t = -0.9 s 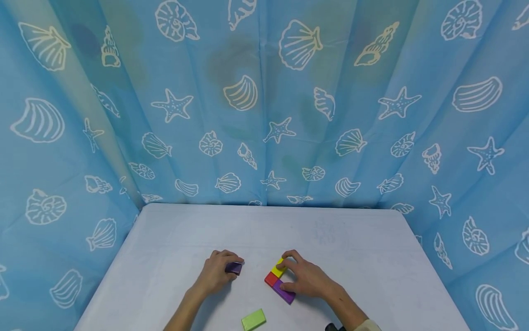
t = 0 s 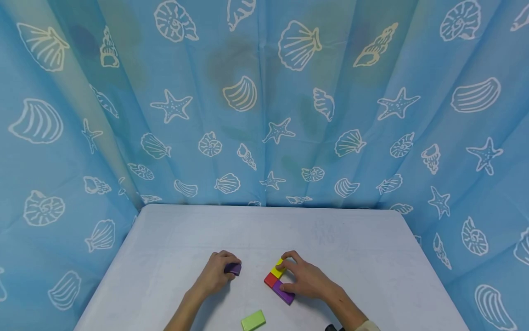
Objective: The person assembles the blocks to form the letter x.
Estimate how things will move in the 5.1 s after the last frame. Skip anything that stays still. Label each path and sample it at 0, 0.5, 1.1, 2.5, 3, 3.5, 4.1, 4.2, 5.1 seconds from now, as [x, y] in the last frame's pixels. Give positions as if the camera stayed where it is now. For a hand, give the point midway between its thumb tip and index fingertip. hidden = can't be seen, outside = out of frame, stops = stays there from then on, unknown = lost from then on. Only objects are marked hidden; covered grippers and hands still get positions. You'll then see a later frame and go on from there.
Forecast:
dark purple block: [232, 268] [233, 268] [233, 268] [237, 269] [240, 269] [241, 269] [243, 270] [243, 270] [248, 269]
left hand: [242, 265] [243, 264] [244, 264] [248, 264] [250, 264] [251, 265] [253, 265] [253, 265] [258, 265]

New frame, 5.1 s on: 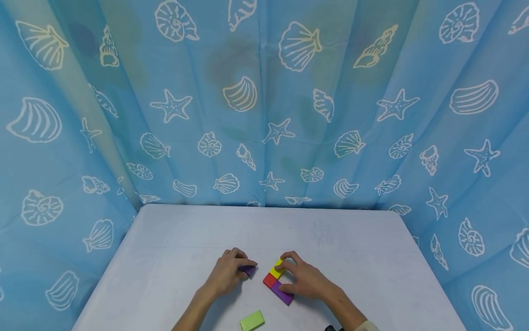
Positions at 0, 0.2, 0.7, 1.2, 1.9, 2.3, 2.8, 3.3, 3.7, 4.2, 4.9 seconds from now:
dark purple block: [247, 269] [248, 270] [252, 269] [256, 271] [255, 271] [256, 271] stops

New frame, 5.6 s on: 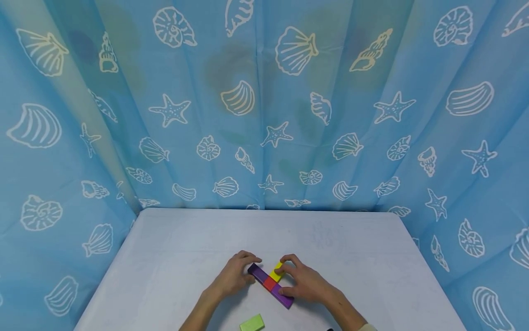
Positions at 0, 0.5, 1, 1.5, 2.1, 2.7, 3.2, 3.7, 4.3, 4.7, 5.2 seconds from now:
left hand: [263, 265] [260, 270] [260, 280] [263, 300] [260, 313] [260, 317] stops

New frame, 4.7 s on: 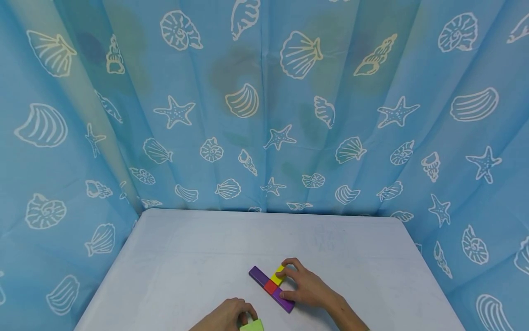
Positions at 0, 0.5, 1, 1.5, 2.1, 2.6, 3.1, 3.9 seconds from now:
light green block: [252, 326] [252, 325] [254, 324] [255, 323] [256, 321] [256, 319] [256, 317] [256, 315]
left hand: [259, 322] [260, 321] [261, 320] [263, 318] [264, 315] [263, 314] stops

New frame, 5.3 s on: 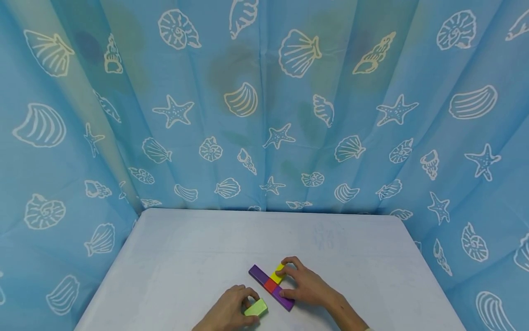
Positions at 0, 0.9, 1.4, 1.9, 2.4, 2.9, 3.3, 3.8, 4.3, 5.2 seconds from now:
light green block: [256, 309] [256, 304] [256, 301] [257, 298] [258, 297] stops
left hand: [264, 304] [264, 300] [265, 297] [265, 294] stops

